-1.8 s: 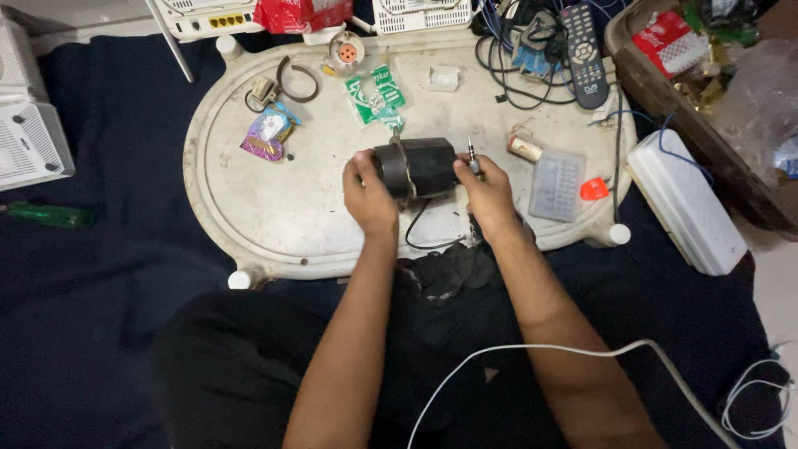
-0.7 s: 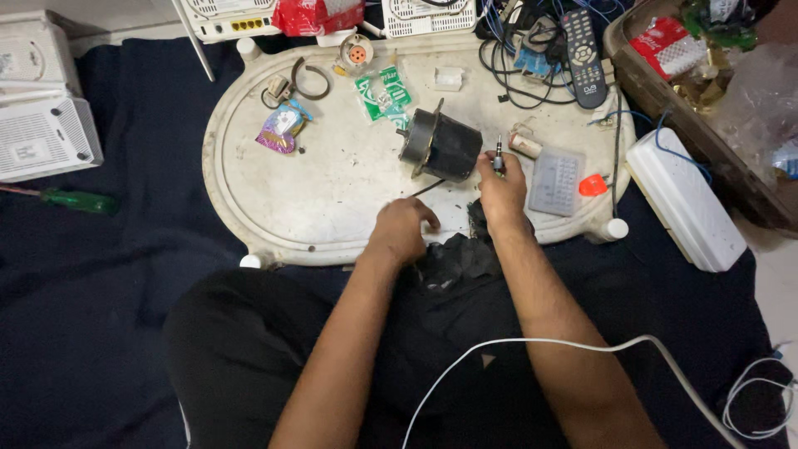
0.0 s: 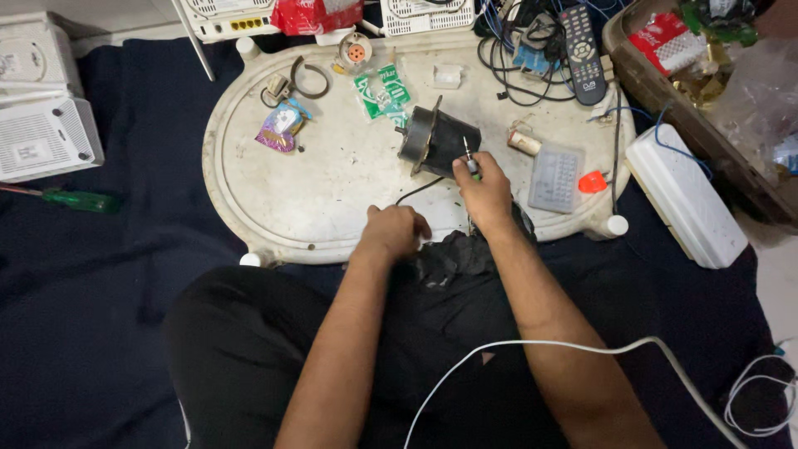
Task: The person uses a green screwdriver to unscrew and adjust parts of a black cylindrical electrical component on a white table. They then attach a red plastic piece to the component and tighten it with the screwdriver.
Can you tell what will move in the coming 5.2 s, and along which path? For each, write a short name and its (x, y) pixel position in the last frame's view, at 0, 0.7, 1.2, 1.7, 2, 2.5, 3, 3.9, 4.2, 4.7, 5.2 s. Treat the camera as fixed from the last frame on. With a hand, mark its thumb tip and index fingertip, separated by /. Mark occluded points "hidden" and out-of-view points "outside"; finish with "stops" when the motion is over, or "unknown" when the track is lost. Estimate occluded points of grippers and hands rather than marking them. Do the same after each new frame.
light green precision screwdriver: (473, 166) (451, 220) (483, 171) (495, 162) (479, 174) (473, 173) (471, 173) (534, 161) (562, 169) (603, 181) (561, 175)
red plastic two-pin plug: (591, 183) (591, 183) (591, 183) (591, 183) (591, 183) (591, 183) (591, 183) (591, 183) (588, 182) (584, 180) (575, 166)
clear plastic screwdriver bit case: (555, 178) (555, 178) (555, 178) (555, 178) (555, 178) (555, 178) (555, 178) (555, 178) (555, 178) (555, 178) (504, 169)
left hand: (406, 243)/(422, 242) (406, 218)/(415, 212) (437, 183)/(439, 178) (444, 181)/(447, 180) (443, 181)/(446, 180) (441, 181)/(447, 182) (443, 181)/(447, 184) (461, 187)/(461, 171) (493, 190)/(498, 163) (547, 197)/(557, 179) (543, 180)/(550, 167)
right hand: (456, 163)/(462, 165) (431, 243)/(444, 230) (452, 180)/(461, 175) (465, 160)/(473, 155) (454, 172)/(460, 175) (448, 172)/(449, 171) (451, 172)/(452, 172) (514, 155)/(525, 149) (578, 177)/(594, 160) (584, 185)/(595, 185) (548, 176)/(557, 182)

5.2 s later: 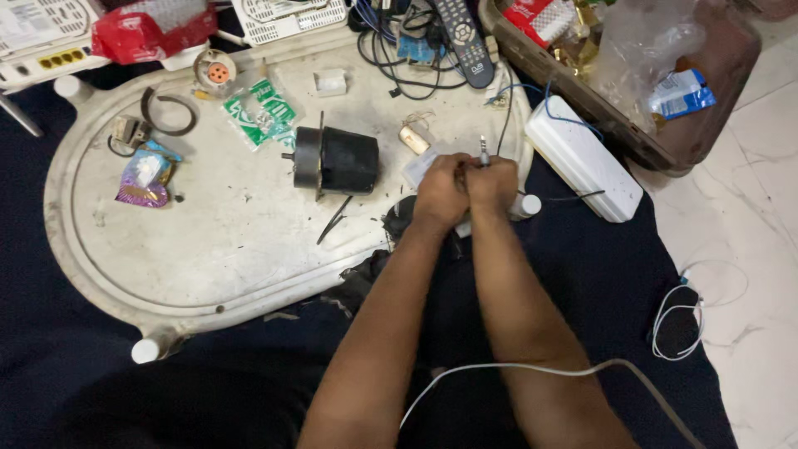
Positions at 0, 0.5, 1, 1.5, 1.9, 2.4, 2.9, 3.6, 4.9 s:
light green precision screwdriver: (484, 160) (511, 149) (410, 224) (367, 221) (370, 219) (363, 230) (367, 229) (369, 225) (357, 215)
red plastic two-pin plug: (493, 155) (477, 144) (346, 219) (320, 208) (320, 225) (314, 222) (320, 218) (323, 221) (290, 213)
clear plastic screwdriver bit case: (423, 171) (445, 205) stops
left hand: (465, 176)/(469, 160) (456, 179)/(455, 143) (358, 212)/(342, 192) (329, 207)/(323, 188) (320, 214)/(321, 197) (303, 204)/(330, 203) (317, 205)/(332, 197) (322, 208)/(332, 198) (285, 201)/(310, 193)
right hand: (471, 164)/(482, 167) (477, 150)/(482, 143) (397, 189)/(375, 213) (347, 228)/(351, 217) (347, 222)/(349, 216) (346, 235)/(343, 221) (348, 232)/(352, 225) (351, 229)/(356, 226) (356, 215)/(373, 213)

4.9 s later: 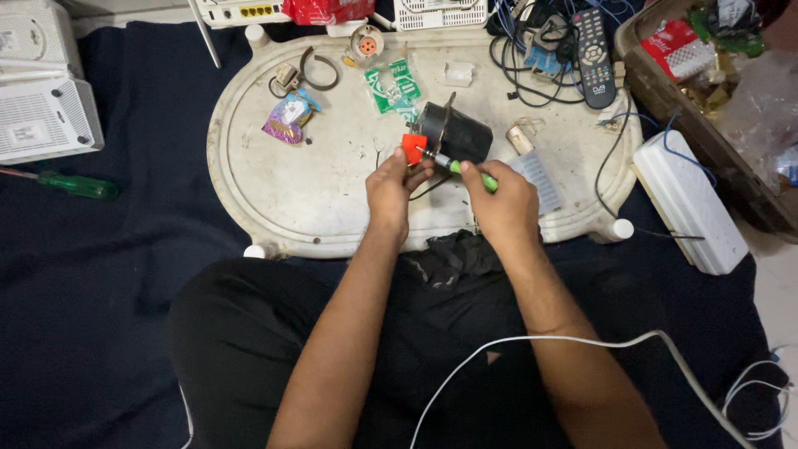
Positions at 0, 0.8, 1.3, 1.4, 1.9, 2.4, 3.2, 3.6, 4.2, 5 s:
light green precision screwdriver: (463, 168) (455, 156) (451, 151) (458, 153) (438, 223) (422, 230) (456, 163) (448, 160) (456, 150) (454, 156)
red plastic two-pin plug: (414, 148) (417, 156) (419, 156) (420, 158) (433, 168) (419, 162) (406, 156) (409, 160) (416, 159) (417, 162)
left hand: (398, 151)/(418, 151) (405, 160)/(419, 158) (407, 160)/(419, 162) (408, 161)/(421, 164) (420, 167)/(432, 171) (405, 164)/(414, 165) (394, 160)/(401, 161) (401, 163)/(404, 159) (407, 165)/(414, 162) (408, 166)/(416, 165)
right hand: (463, 166)/(475, 171) (473, 155)/(483, 140) (468, 155)/(476, 132) (480, 159)/(482, 127) (458, 181)/(457, 166) (428, 235)/(432, 224) (457, 167)/(464, 154) (463, 162)/(465, 140) (470, 158)/(478, 132) (480, 161)/(478, 130)

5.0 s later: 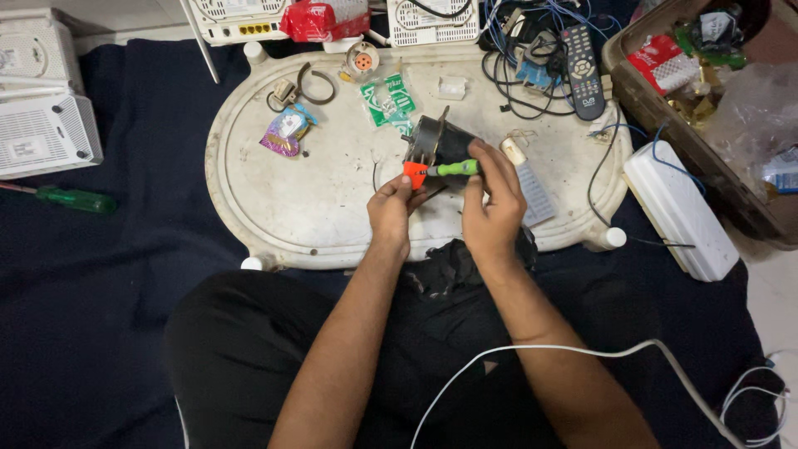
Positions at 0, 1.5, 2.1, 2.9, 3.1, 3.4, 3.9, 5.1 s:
light green precision screwdriver: (451, 170) (454, 167) (459, 167) (457, 184) (459, 179) (459, 170) (451, 180) (479, 179)
red plastic two-pin plug: (415, 175) (416, 176) (416, 176) (418, 174) (418, 173) (415, 175) (415, 177) (401, 190)
left hand: (406, 179)/(413, 177) (406, 180)/(414, 179) (405, 180)/(415, 180) (409, 180)/(416, 176) (408, 179)/(417, 176) (405, 179)/(415, 178) (404, 182)/(412, 179) (378, 193)/(376, 178)
right hand: (477, 174)/(474, 145) (464, 169)/(478, 142) (477, 169)/(486, 135) (453, 171)/(462, 161) (454, 172)/(475, 163) (469, 167)/(480, 146) (454, 174)/(461, 155) (480, 179)/(491, 153)

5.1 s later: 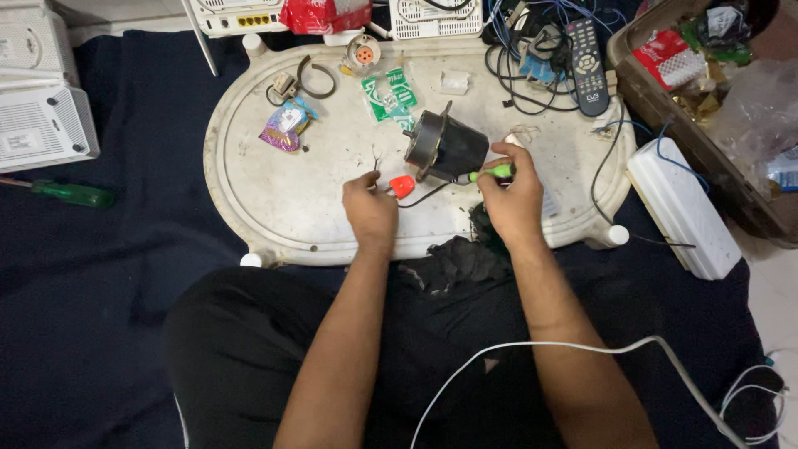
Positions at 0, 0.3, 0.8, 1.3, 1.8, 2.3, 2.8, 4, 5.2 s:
light green precision screwdriver: (481, 175) (469, 184) (463, 169) (456, 173) (451, 176) (452, 177) (445, 174) (454, 180) (452, 167)
red plastic two-pin plug: (401, 186) (405, 190) (418, 175) stops
left hand: (378, 189)/(377, 173) (409, 198)/(401, 181) (404, 172)/(421, 179) (411, 172)/(422, 175) (412, 177)/(414, 174) (410, 177)/(414, 176) (403, 176)/(406, 178) (405, 174)/(406, 171) (407, 176)/(410, 172)
right hand: (482, 175)/(493, 149) (470, 172)/(478, 161) (464, 166)/(477, 148) (453, 172)/(465, 147) (449, 175)/(461, 149) (454, 174)/(462, 152) (462, 177)/(455, 155) (452, 179)/(462, 168) (464, 169)/(469, 143)

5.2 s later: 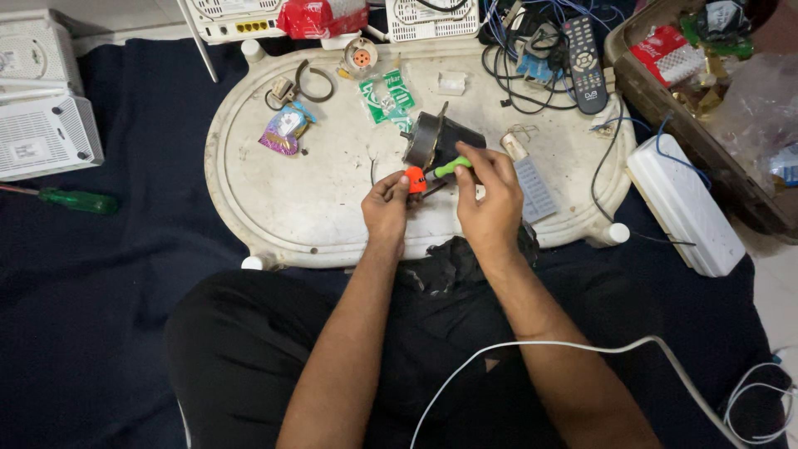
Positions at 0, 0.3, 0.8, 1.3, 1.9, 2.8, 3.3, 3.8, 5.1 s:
right hand: (459, 170)/(463, 144) (451, 173)/(457, 148) (458, 168)/(472, 142) (461, 176)/(451, 158) (448, 176)/(452, 150) (456, 168)/(466, 150) (454, 171)/(466, 152) (469, 166)/(478, 149) (449, 175)/(469, 156)

